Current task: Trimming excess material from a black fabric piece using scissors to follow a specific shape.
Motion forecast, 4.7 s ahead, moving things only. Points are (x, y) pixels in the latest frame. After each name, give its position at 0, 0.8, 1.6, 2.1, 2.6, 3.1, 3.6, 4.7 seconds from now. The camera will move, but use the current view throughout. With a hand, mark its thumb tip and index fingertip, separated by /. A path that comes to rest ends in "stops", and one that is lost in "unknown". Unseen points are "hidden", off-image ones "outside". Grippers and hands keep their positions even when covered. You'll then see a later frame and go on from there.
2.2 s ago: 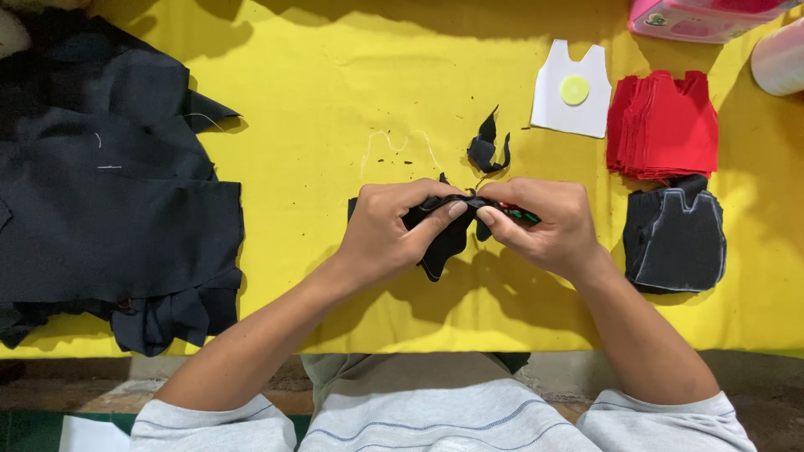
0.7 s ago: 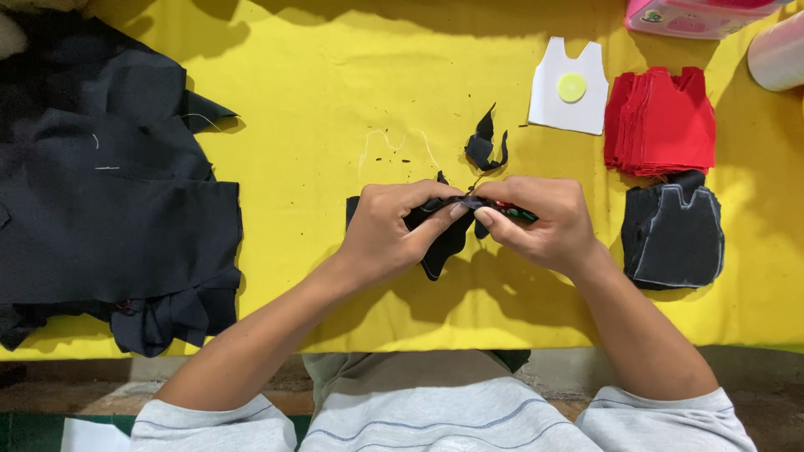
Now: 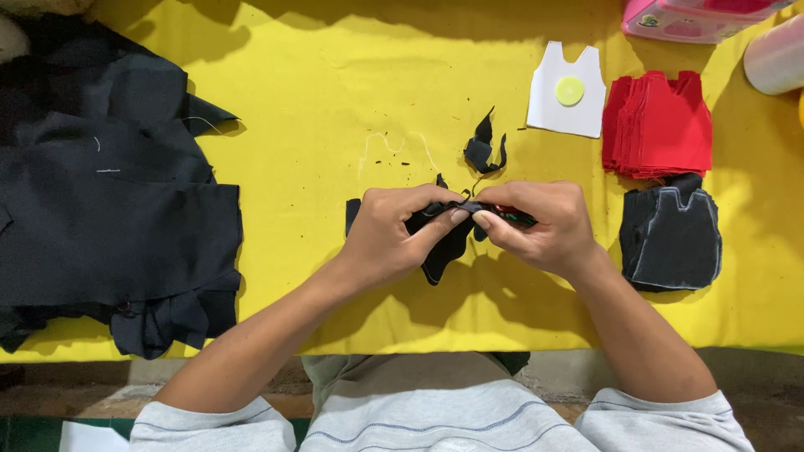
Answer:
small black fabric piece with chalk outline: (441, 239) (443, 239) (444, 238) (443, 236) (439, 233) (441, 222) stops
red and green thread snips: (502, 212) (504, 212) (502, 214) (514, 200) (505, 200) (513, 194) (515, 194) (508, 191)
left hand: (459, 206)/(472, 201) (458, 207)/(472, 200) (464, 215)/(474, 209) (462, 209)/(472, 206) (455, 201)/(468, 193) (453, 207)/(456, 187) (453, 203)/(461, 188) (450, 212)/(463, 199)
right hand: (483, 211)/(470, 198) (482, 209)/(473, 200) (479, 214)/(474, 203) (496, 198)/(488, 179) (478, 221)/(471, 196) (476, 224)/(476, 181) (480, 217)/(476, 179) (476, 208)/(471, 176)

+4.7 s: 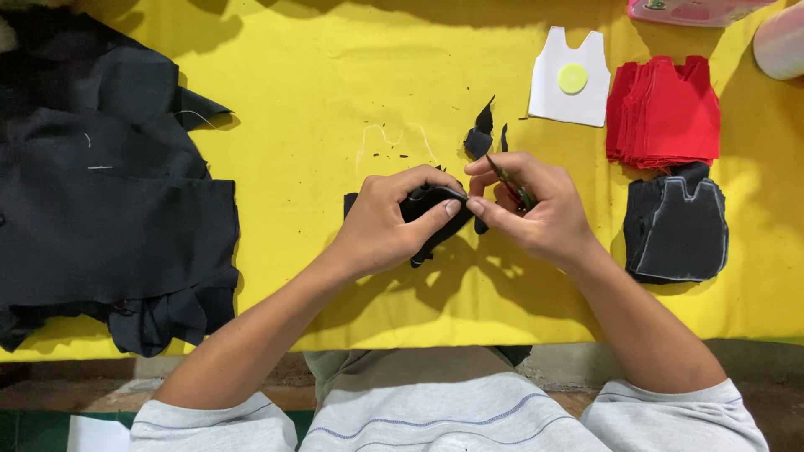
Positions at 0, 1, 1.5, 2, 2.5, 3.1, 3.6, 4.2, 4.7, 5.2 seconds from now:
small black fabric piece with chalk outline: (437, 218) (432, 208) (436, 218) (434, 211) (447, 224) (455, 205) (454, 211) (447, 209) stops
red and green thread snips: (510, 183) (512, 183) (506, 190) (505, 196) (505, 210) (548, 172) (541, 171) (514, 179) stops
left hand: (450, 205)/(464, 192) (443, 187)/(454, 178) (455, 203)/(468, 191) (447, 200)/(448, 177) (461, 232)/(452, 191) (451, 203)/(448, 174) (464, 220)/(469, 178) (457, 214)/(465, 191) (445, 226)/(458, 222) (455, 227)/(465, 220)
right hand: (477, 201)/(472, 167) (477, 205)/(471, 170) (472, 206)/(466, 174) (475, 216)/(462, 178) (465, 217)/(465, 211) (511, 190)/(512, 181) (504, 188)/(503, 179) (489, 197)/(477, 172) stops

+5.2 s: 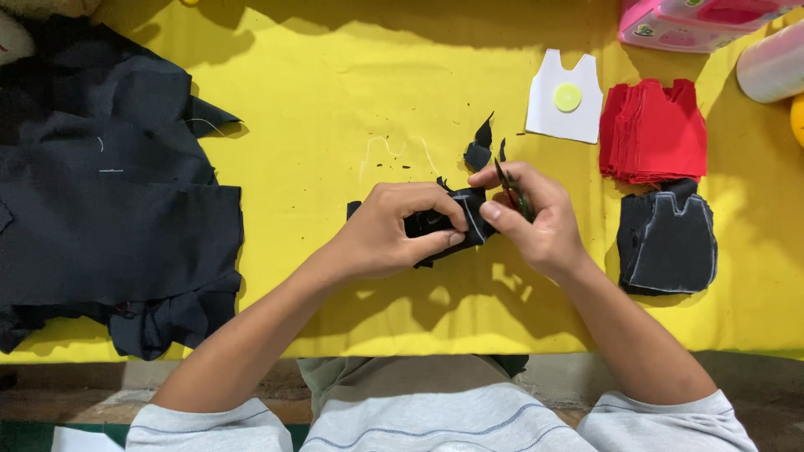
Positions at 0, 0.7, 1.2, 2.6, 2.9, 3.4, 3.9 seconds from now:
small black fabric piece with chalk outline: (447, 223) (444, 237) (422, 196) (441, 212) (438, 213) (438, 204) (432, 203)
red and green thread snips: (514, 191) (512, 191) (485, 196) (502, 209) (502, 209) (502, 209) (503, 188)
left hand: (457, 235)/(467, 228) (446, 231)/(469, 223) (443, 194)/(456, 172) (449, 205)/(465, 192) (447, 206)/(463, 193) (452, 201)/(462, 187) (443, 198)/(461, 185)
right hand: (484, 205)/(480, 179) (489, 192)/(481, 162) (476, 202)/(485, 169) (534, 325)/(537, 360) (530, 314)/(537, 351) (494, 195)/(508, 175) (510, 199)/(522, 193)

